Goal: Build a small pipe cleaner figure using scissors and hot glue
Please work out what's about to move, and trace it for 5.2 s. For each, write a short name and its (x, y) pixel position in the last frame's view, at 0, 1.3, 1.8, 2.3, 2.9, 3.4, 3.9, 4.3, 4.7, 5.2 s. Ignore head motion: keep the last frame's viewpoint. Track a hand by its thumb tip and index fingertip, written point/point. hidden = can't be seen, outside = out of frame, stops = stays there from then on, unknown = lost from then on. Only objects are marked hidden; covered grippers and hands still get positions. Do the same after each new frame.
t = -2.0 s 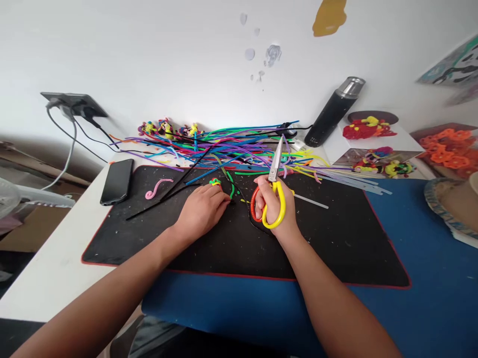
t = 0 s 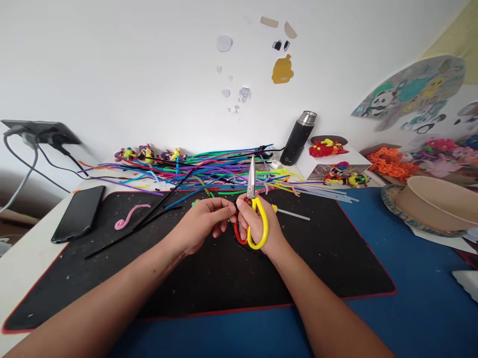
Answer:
left hand: (242, 208)/(234, 219) (240, 209)/(229, 219) (242, 208)/(232, 219) (240, 208)/(233, 213) (240, 204)/(229, 213) (245, 214)/(236, 217) (238, 207)/(228, 210) (240, 210)/(230, 213) stops

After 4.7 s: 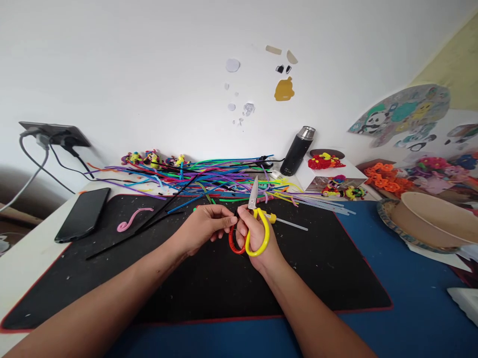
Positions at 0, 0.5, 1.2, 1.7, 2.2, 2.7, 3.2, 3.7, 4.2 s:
red and yellow scissors: (252, 214) (250, 215) (252, 215) (238, 225) (185, 275) stops
short black pipe cleaner piece: (238, 216) (236, 213) (234, 210) (195, 178) (199, 190) (205, 212) (215, 222) (219, 218) (219, 215)
left hand: (242, 222)/(234, 224) (242, 218)/(232, 222) (238, 214)/(229, 216) (199, 179)/(187, 185) (198, 194)/(191, 199) (203, 217)/(197, 221) (210, 227)/(205, 232) (219, 224)/(213, 228) (222, 222)/(214, 225)
right hand: (240, 204)/(240, 213) (238, 205)/(239, 214) (239, 205)/(240, 214) (223, 217)/(222, 225) (180, 294)/(183, 268) (216, 200)/(218, 208) (217, 220)/(217, 222) (221, 215)/(221, 221) (220, 214)/(221, 218)

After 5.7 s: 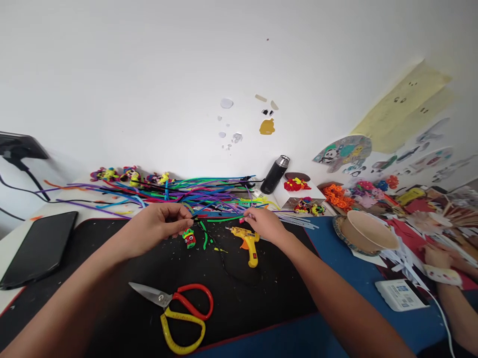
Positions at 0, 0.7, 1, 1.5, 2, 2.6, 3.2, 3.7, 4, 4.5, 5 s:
short black pipe cleaner piece: (194, 220) (197, 221) (197, 218) (207, 225) (211, 226) (211, 229) (217, 233) (217, 235) (219, 239) (219, 243) (217, 237)
pink lighter: (243, 220) (229, 217) (223, 250) (222, 247) (229, 243) (221, 243) (219, 246) (220, 246) (222, 244) (219, 246) (218, 247)
left hand: (197, 222)/(187, 227) (199, 223)/(190, 229) (199, 221)/(190, 226) (209, 228)/(198, 232) (212, 231)/(200, 233) (214, 233)/(204, 233) (217, 237)/(209, 237) (219, 241)/(208, 240) (219, 244)/(209, 244) (220, 248)/(211, 249) (218, 244)/(208, 244)
right hand: (247, 218)/(245, 218) (227, 207)/(224, 212) (218, 229)/(211, 244) (223, 230)/(210, 247) (232, 225)/(218, 245) (222, 242)/(219, 242) (213, 248)/(221, 259) (210, 245)/(222, 261) (213, 243)/(222, 257) (211, 248)/(218, 261) (210, 248)/(218, 262)

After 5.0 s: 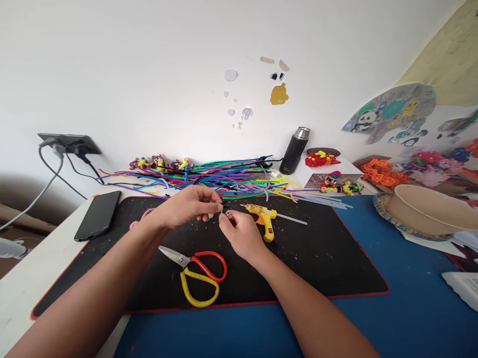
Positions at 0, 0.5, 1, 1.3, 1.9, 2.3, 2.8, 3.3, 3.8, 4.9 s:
left hand: (225, 211)/(218, 212) (227, 213)/(218, 214) (225, 214)/(218, 216) (224, 212)/(215, 213) (221, 209)/(213, 212) (217, 201)/(215, 206) (221, 204)/(218, 210) (222, 204)/(218, 211) (223, 207)/(218, 213) (223, 208)/(217, 215)

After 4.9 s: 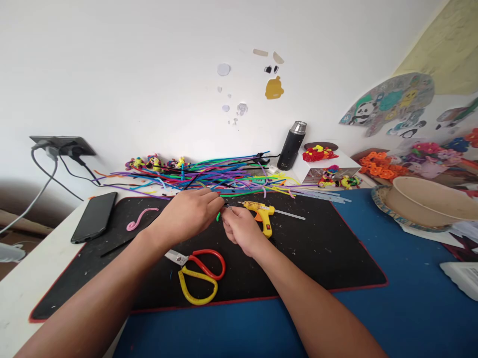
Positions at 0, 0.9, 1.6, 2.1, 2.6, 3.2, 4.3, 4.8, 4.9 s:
short black pipe cleaner piece: (226, 204) (221, 211) (209, 216) (208, 221) (208, 221) (208, 219) stops
pink lighter: (229, 211) (225, 216) (220, 218) (216, 225) (215, 225) (225, 213) (228, 207) (223, 212) (223, 212)
left hand: (219, 206)/(213, 213) (220, 214)/(212, 218) (204, 220)/(199, 223) (201, 222)/(199, 226) (200, 223)/(198, 227) (200, 221)/(198, 224) (205, 221)/(201, 222) (208, 225)/(205, 225) (209, 224)/(206, 224)
right hand: (217, 211)/(231, 221) (214, 215)/(226, 229) (208, 217)/(226, 232) (206, 228)/(221, 238) (207, 229)/(221, 238) (214, 208)/(228, 224) (216, 207)/(219, 214) (210, 217)/(216, 221) (210, 217)/(217, 220)

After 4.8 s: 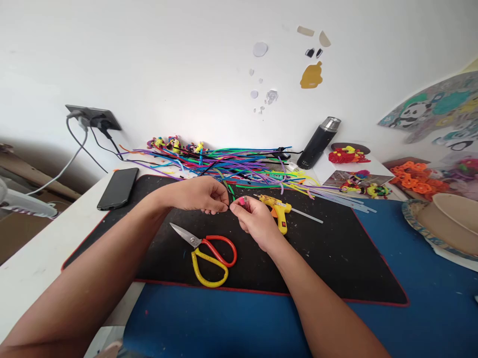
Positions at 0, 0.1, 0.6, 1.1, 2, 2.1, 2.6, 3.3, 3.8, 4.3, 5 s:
short black pipe cleaner piece: (229, 207) (229, 207) (229, 205) (230, 201) (233, 199) (232, 198) (233, 198) (232, 198) (234, 194) (232, 199) (232, 199)
left hand: (226, 212)/(222, 212) (227, 212)/(223, 212) (225, 209)/(224, 210) (230, 204)/(226, 203) (233, 204)/(229, 203) (231, 202)/(228, 201) (233, 202)/(229, 202) (232, 202)/(228, 202) (236, 196)/(230, 201) (234, 203)/(228, 202) (234, 201)/(227, 201)

